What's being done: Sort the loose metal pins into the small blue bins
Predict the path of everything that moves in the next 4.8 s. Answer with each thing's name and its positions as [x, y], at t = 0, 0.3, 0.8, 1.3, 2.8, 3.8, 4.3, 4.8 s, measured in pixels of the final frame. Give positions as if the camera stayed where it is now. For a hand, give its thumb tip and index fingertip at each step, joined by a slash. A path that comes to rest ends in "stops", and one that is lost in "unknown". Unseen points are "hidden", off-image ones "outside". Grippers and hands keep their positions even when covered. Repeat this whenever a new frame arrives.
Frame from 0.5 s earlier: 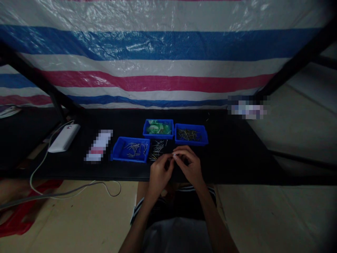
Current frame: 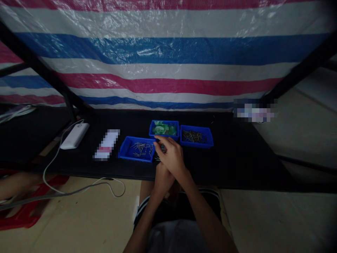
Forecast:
small metal pin: hidden hidden [166, 154] [174, 156] [175, 158] [176, 158] [176, 156] [194, 142]
left hand: [176, 164]/[177, 158] [174, 164]/[178, 167] [174, 165]/[176, 171] [173, 158]/[174, 157] [175, 160]/[175, 159] [174, 160]/[175, 159] [173, 158]/[174, 157] [173, 158]/[177, 160]
right hand: [157, 144]/[154, 137] [174, 150]/[172, 150] [168, 155]/[167, 156] [176, 158]/[175, 160] [176, 160]/[174, 158] [176, 161]/[173, 158] [177, 158]/[176, 158] [193, 144]/[191, 147]

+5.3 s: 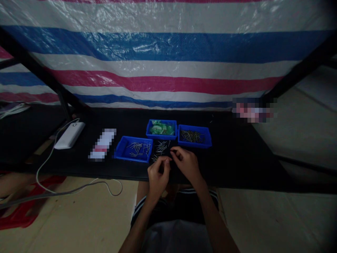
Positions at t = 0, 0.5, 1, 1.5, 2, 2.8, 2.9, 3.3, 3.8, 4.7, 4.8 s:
small metal pin: hidden hidden [175, 151] [172, 157] stops
right hand: [172, 153]/[170, 150] [165, 152]/[161, 152] [176, 153]/[176, 152] [175, 160]/[173, 158] stops

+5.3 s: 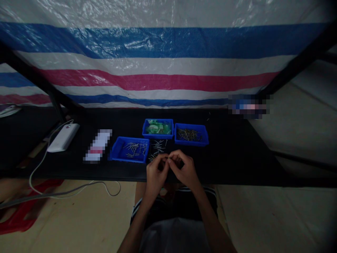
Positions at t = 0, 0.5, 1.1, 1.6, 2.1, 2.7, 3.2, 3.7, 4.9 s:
small metal pin: [167, 158] [168, 158] [168, 159] [175, 150] hidden hidden hidden hidden hidden
small metal pin: hidden hidden hidden hidden hidden [164, 152] [173, 156] [173, 157] [168, 158]
left hand: [168, 160]/[170, 158] [168, 161]/[170, 158] [168, 160]/[169, 158] [169, 159]/[171, 158] [169, 160]/[171, 161] [167, 164]/[167, 174] [169, 159]/[171, 156] [171, 160]/[174, 158] [168, 159]/[170, 159]
right hand: [170, 160]/[169, 160] [170, 160]/[169, 160] [170, 160]/[169, 160] [180, 150]/[180, 149] [186, 146]/[188, 142] [165, 153]/[164, 153] [175, 158]/[173, 158] [176, 158]/[174, 158] [171, 160]/[166, 155]

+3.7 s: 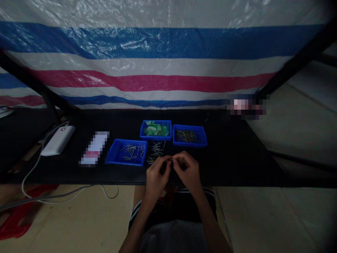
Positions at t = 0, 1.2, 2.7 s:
right hand: [174, 160]/[172, 161] [169, 162]/[164, 158] [169, 163]/[165, 160]

